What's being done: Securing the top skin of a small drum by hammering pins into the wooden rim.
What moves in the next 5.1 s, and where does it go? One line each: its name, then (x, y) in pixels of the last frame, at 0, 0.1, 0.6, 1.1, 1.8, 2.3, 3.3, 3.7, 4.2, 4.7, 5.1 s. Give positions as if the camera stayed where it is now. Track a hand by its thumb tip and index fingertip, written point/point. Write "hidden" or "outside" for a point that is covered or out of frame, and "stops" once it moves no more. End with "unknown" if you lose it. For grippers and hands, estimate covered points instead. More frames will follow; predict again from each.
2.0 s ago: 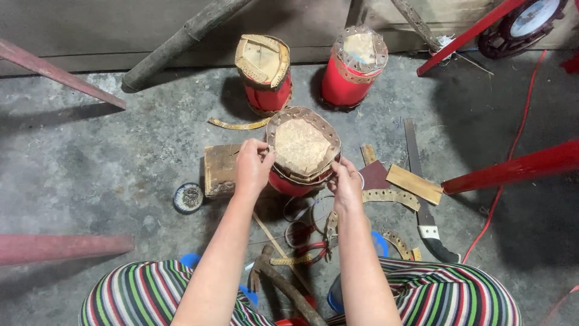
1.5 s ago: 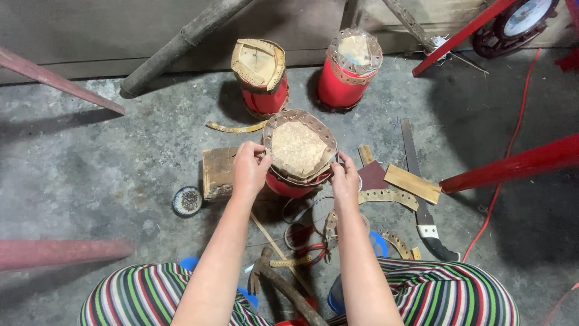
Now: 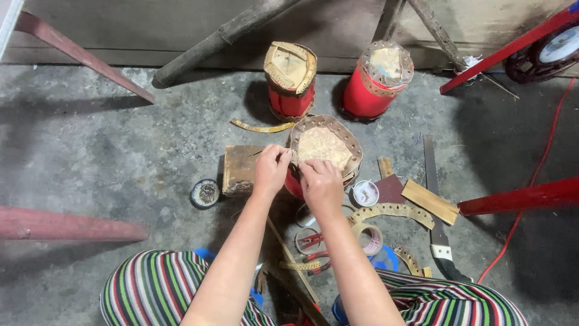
left hand: (290, 152)/(289, 156) (290, 153)/(290, 156) (285, 160)/(290, 157) (291, 158)/(288, 157) (287, 163)/(287, 158) (289, 166)/(287, 160) (289, 165)/(292, 160) (288, 165)/(292, 160) (290, 159)/(293, 159) (291, 163)/(292, 162) (292, 154)/(294, 160)

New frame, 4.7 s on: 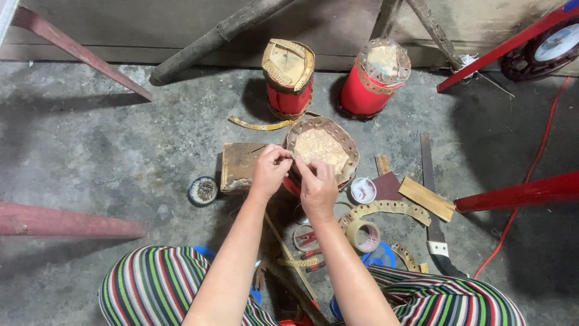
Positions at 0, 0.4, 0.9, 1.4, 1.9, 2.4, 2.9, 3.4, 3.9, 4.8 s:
left hand: (290, 159)/(292, 158) (292, 150)/(293, 157) (290, 149)/(291, 157) (290, 155)/(289, 156) (292, 156)/(290, 158) (290, 156)/(283, 148) stops
right hand: (307, 169)/(297, 161) (305, 170)/(296, 161) (300, 171)/(294, 159) (295, 175)/(296, 164) (321, 158)/(342, 136) (326, 161)/(336, 138) (325, 148)/(332, 119) (315, 147)/(322, 120) (330, 179)/(329, 177) (324, 186)/(322, 185)

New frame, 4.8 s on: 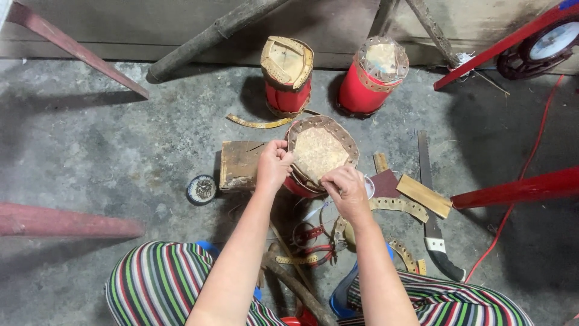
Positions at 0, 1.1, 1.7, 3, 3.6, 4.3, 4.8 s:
wooden-handled claw hammer: (289, 283) (304, 266) (383, 224) (358, 219) (361, 222) (363, 217) (357, 225)
left hand: (291, 154)/(287, 146) (295, 152)/(291, 145) (293, 152)/(289, 145) (292, 153)/(290, 146) (292, 153)/(289, 145) (323, 209)/(312, 173) (318, 189)/(313, 172)
right hand: (323, 183)/(322, 182) (312, 304)/(314, 271) (371, 234)/(368, 205) (346, 224)/(341, 197) (348, 222)/(345, 196) (353, 214)/(350, 199) (344, 224)/(348, 195)

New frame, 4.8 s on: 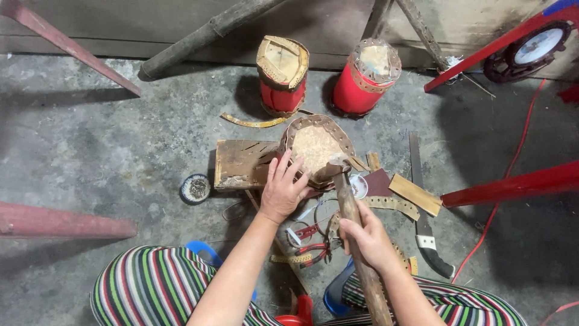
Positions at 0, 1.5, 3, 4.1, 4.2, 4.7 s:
wooden-handled claw hammer: (354, 222) (363, 215) (378, 197) (357, 221) (366, 219) (419, 228)
left hand: (315, 187)/(310, 171) (316, 181)/(310, 174) (310, 175)/(311, 171) (317, 180)/(311, 176) stops
right hand: (342, 221)/(345, 192) (348, 214)/(344, 187) (363, 191)/(357, 167) (341, 215)/(341, 193) (349, 210)/(343, 192) (401, 239)/(398, 223)

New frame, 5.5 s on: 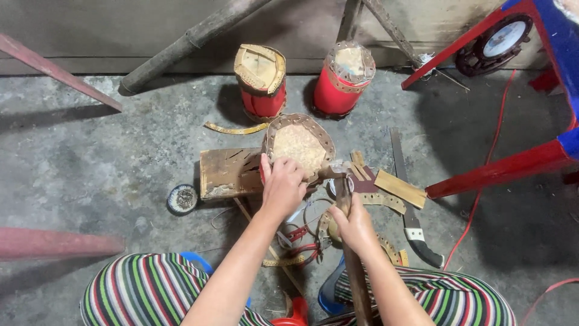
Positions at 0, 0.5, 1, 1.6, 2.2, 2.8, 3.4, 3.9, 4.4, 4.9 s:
wooden-handled claw hammer: (348, 231) (346, 233) (348, 232) (348, 230) (333, 230) (339, 234) (335, 234) (334, 231) (335, 232) (339, 230)
left hand: (306, 186)/(305, 182) (308, 180)/(308, 181) (302, 183)/(303, 182) (302, 183)/(301, 183) (300, 184)/(298, 188) (299, 185)/(301, 186) (295, 187)/(298, 182) (291, 184)/(291, 186) (291, 182)/(293, 176) (289, 187)/(299, 181)
right hand: (333, 208)/(342, 207) (325, 209)/(340, 203) (326, 208)/(340, 202) (329, 209)/(342, 200) (316, 215)/(326, 211) (319, 223)/(333, 213) (315, 223)/(329, 215) (316, 219)/(327, 209) (314, 222)/(328, 211) (318, 213)/(331, 206)

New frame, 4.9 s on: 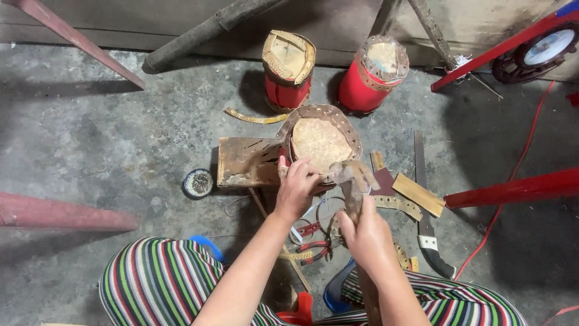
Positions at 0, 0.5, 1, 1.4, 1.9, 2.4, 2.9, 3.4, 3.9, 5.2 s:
wooden-handled claw hammer: (360, 234) (361, 235) (357, 234) (363, 233) (355, 234) (342, 267) (291, 283) (295, 272) stops
left hand: (309, 183)/(321, 178) (310, 181)/(319, 178) (317, 179)/(330, 169) (309, 176)/(327, 172) (318, 180)/(326, 174) (316, 181)/(321, 181) (285, 137)/(278, 118) (290, 125)/(288, 123) (288, 124)/(287, 121) (294, 133)/(291, 134)
right hand: (340, 214)/(353, 208) (340, 219)/(360, 221) (339, 220)/(354, 213) (342, 216)/(362, 218) (338, 215)/(362, 181) (330, 276)/(339, 266) (296, 274)/(296, 255) (308, 195)/(299, 182) (341, 131)/(342, 111) (314, 156)/(317, 151)

